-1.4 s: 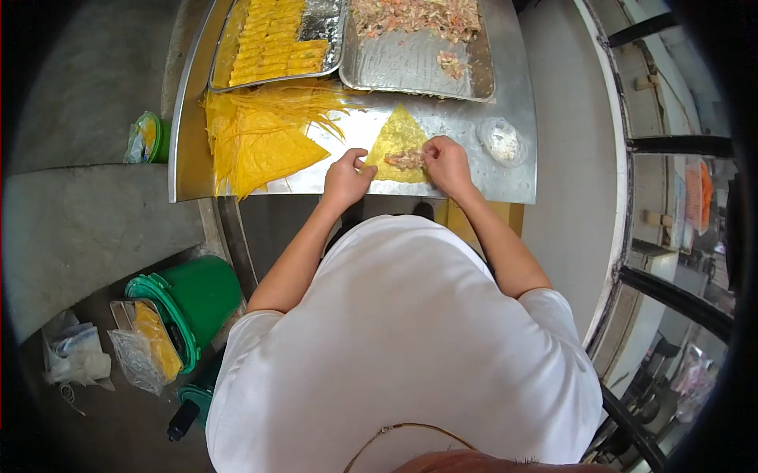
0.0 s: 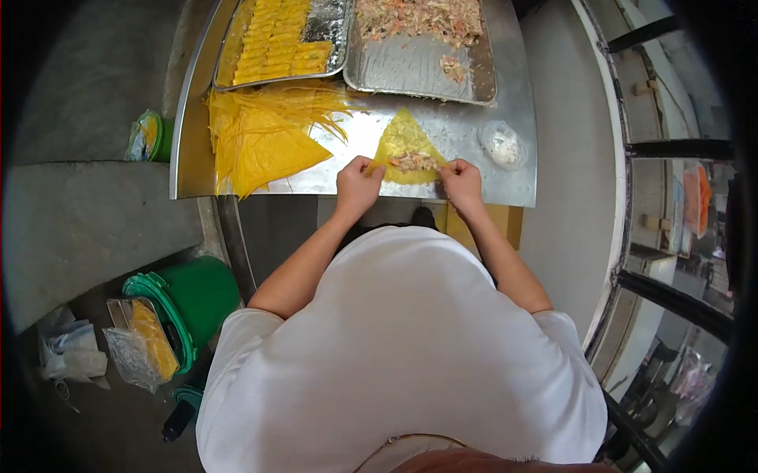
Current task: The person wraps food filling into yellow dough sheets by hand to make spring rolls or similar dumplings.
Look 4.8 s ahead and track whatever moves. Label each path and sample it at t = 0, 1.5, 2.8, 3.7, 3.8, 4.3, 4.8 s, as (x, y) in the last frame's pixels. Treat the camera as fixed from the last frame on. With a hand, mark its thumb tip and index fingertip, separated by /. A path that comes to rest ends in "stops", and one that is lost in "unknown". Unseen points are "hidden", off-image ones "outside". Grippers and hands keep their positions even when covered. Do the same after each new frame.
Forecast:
yellow spring roll wrapper with filling: (406, 154) (411, 169) (409, 167) (412, 160) (410, 159) (409, 154) (409, 151)
left hand: (382, 171)/(374, 171) (395, 200)/(416, 164) (403, 182)/(405, 174) (408, 177)/(408, 162) (406, 176)/(405, 163) (406, 168)/(406, 154) (408, 165)/(408, 148)
right hand: (440, 171)/(443, 176) (433, 196)/(423, 166) (422, 190)/(408, 178) (417, 176)/(414, 165) (418, 174)/(415, 162) (418, 166)/(414, 158) (418, 164)/(418, 148)

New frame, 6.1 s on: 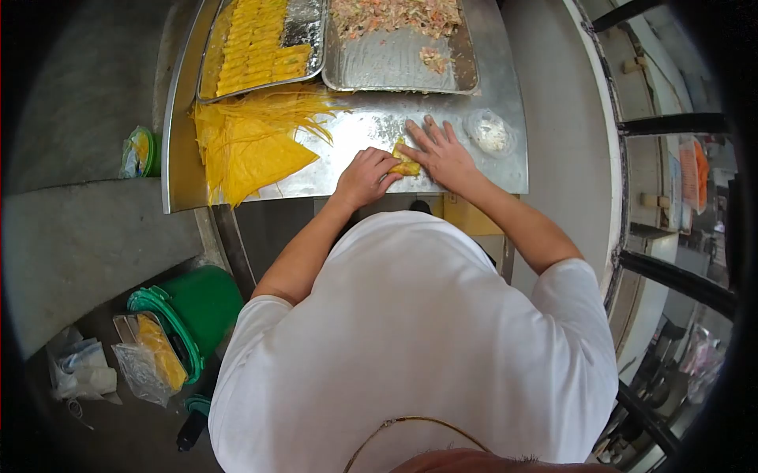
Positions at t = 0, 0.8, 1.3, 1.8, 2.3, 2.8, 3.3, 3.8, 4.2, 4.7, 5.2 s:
yellow spring roll wrapper with filling: (405, 164) (398, 150) (397, 142) (389, 140) (285, 22) (291, 44) stops
stack of yellow dough sheets: (261, 163) (261, 163) (261, 163) (261, 163) (261, 163) (261, 163) (261, 163) (261, 163) (268, 160) (243, 139) (203, 136)
left hand: (398, 178)/(398, 162) (400, 156)/(398, 144) (355, 128)/(351, 112) (280, 152)/(274, 141) (283, 152)/(274, 140) (283, 152)/(275, 138) (282, 156)/(275, 146) (282, 160)/(280, 150) (278, 165)/(273, 155) (254, 143)/(251, 144) (167, 124)/(168, 121)
right hand: (428, 156)/(402, 142) (408, 161)/(405, 146) (413, 146)/(410, 124) (385, 141)/(384, 130) (286, 32)/(288, 24) (290, 38)/(284, 39) (286, 23)/(285, 15) (336, 150)/(332, 144) (377, 163)/(372, 153) (437, 188)/(433, 181) (422, 173)/(417, 165)

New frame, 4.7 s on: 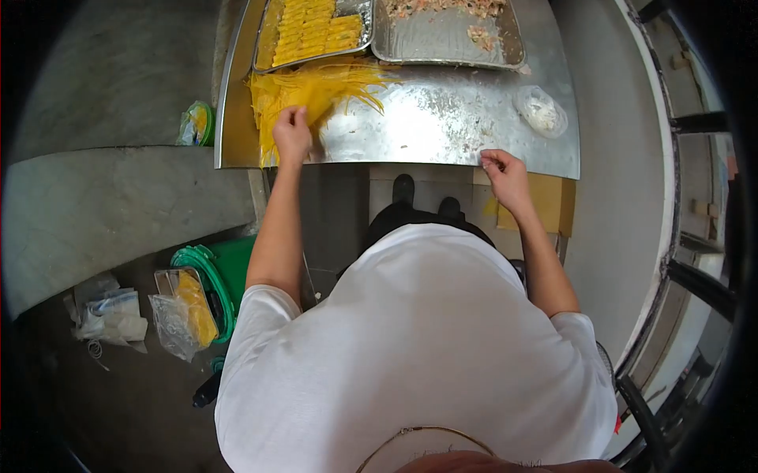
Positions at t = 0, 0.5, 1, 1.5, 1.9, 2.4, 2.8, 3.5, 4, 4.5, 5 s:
stack of yellow dough sheets: (298, 109) (258, 104) (303, 111) (353, 101) (358, 104) (363, 114) (362, 121) (356, 130) (361, 132) (353, 136) (349, 115)
left hand: (306, 109)/(304, 111) (222, 87)/(224, 86) (262, 92)/(267, 91) (300, 91)/(300, 80) (340, 83)/(340, 80) (345, 77)/(354, 77) (348, 91)/(354, 89) (342, 97)/(351, 100) (341, 98)/(350, 100) (343, 98)/(349, 102) (306, 81)/(315, 84)
right hand: (485, 160)/(482, 155) (470, 143)/(466, 136) (308, 94)/(315, 82) (341, 92)/(339, 92) (359, 74)/(360, 69) (356, 74)/(356, 66) (359, 88)/(359, 79) (347, 93)/(352, 85) (356, 91)/(358, 91) (359, 88)/(363, 84) (438, 53)/(441, 55)

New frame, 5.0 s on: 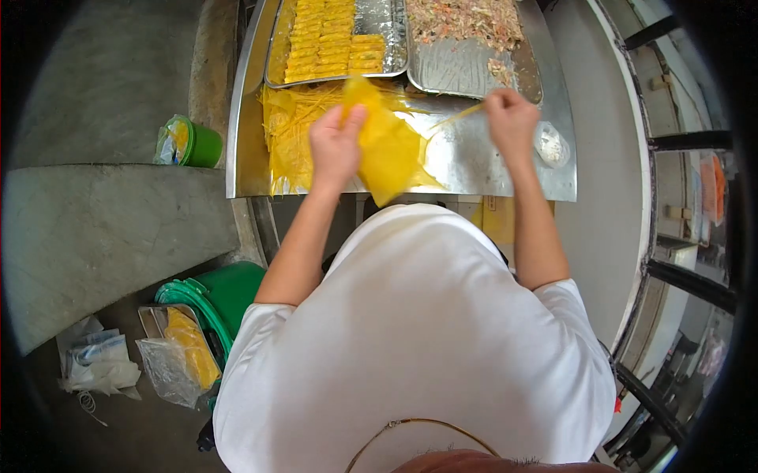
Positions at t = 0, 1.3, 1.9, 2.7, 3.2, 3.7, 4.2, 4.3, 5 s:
stack of yellow dough sheets: (384, 144) (377, 155) (373, 138) (368, 148) (366, 148) (351, 141) (263, 193) (246, 204) (277, 189)
thin yellow dough strips: (456, 116) (410, 153) (419, 147) (397, 120) (398, 122) (428, 101) (459, 98) (413, 114) hidden
left hand: (366, 107)/(371, 111) (386, 123)/(381, 126) (375, 117)/(372, 122) (343, 108)/(358, 105) (363, 117)/(371, 118) (321, 109)/(327, 106) (216, 145)/(213, 142) (217, 146)/(215, 139) (281, 127)/(305, 122)
right hand: (491, 96)/(490, 97) (400, 119)/(397, 116) (419, 111)/(417, 111) (392, 93)/(387, 98) (389, 101)/(388, 106) (453, 71)/(446, 70) (466, 82)/(460, 86) (429, 86)/(426, 87) (320, 114)/(308, 103)

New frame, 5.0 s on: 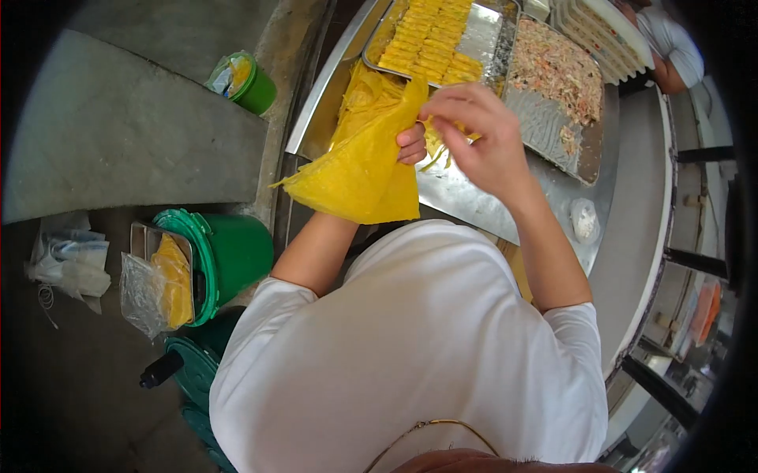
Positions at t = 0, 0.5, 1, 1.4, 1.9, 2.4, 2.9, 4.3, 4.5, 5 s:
stack of yellow dough sheets: (361, 166) (390, 188) (399, 203) (402, 206) (405, 206) (407, 202) (365, 196) (301, 168) (303, 169) (307, 172)
single triangular yellow dough sheet: (384, 139) (384, 139) (384, 139) (384, 139) (384, 139) (384, 139) (384, 139) (375, 160) (374, 163) (415, 121)
thin yellow dough strip: hidden hidden hidden hidden hidden (525, 73) (469, 122) hidden hidden hidden
left hand: (391, 110)/(417, 116) (449, 147)/(452, 161) (462, 170)/(459, 176) (446, 184)/(447, 189) (441, 190)/(445, 194) (451, 188)/(458, 192) (418, 161)/(426, 180) (290, 139)/(296, 145) stops
right hand: (443, 118)/(438, 103) (456, 157)/(451, 151) (456, 182)/(452, 178) (448, 198)/(447, 192) (452, 179)/(456, 177) (539, 98)/(542, 96) (484, 110)/(480, 105) (412, 165)/(411, 161) (410, 163)/(408, 159) (446, 111)/(439, 108)

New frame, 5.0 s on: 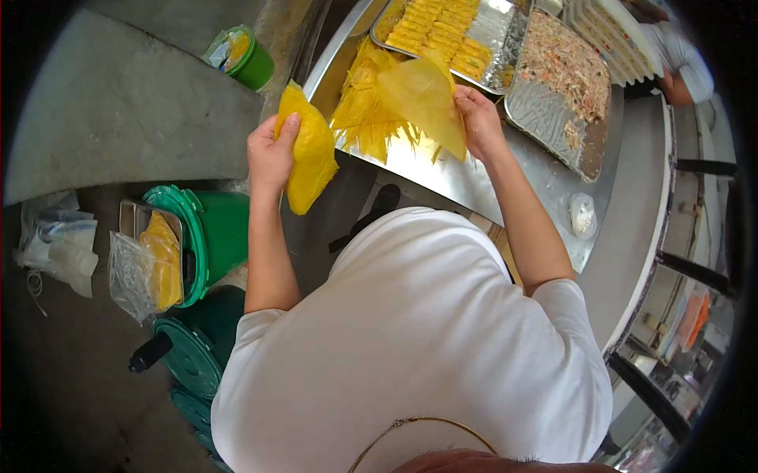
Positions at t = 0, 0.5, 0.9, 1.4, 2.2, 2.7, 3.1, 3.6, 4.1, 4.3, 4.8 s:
stack of yellow dough sheets: (307, 148) (388, 125) (382, 107) stops
single triangular yellow dough sheet: (426, 101) (484, 144) (492, 170) (477, 179) (430, 147) (400, 131) (453, 131) (505, 186) (512, 190) (505, 192) (505, 192)
small clump of filling: (572, 134) (572, 134) (572, 134) (572, 134) (572, 134) (572, 134) (572, 134) (572, 134) (572, 134) (573, 135) (544, 133)
thin yellow dough strip: hidden hidden hidden hidden (552, 162) (445, 139) hidden hidden hidden hidden hidden
left hand: (296, 115)/(303, 121) (410, 94)/(399, 85) (499, 150)/(503, 126) (498, 155)/(494, 155) (438, 128)/(434, 133) (396, 116)/(405, 114) (417, 133)/(425, 126) (495, 192)/(487, 177) (516, 195)/(524, 181) (509, 193)/(523, 178) (490, 189)/(498, 176)
right hand: (455, 94)/(447, 90) (497, 142)/(489, 136) (506, 162)/(499, 158) (506, 157)/(501, 156) (585, 151)/(586, 151) (440, 122)/(434, 90) (474, 154)/(473, 154) (538, 212)/(540, 213) (574, 201)/(576, 195) (598, 153)/(597, 145) (557, 132)/(555, 129)

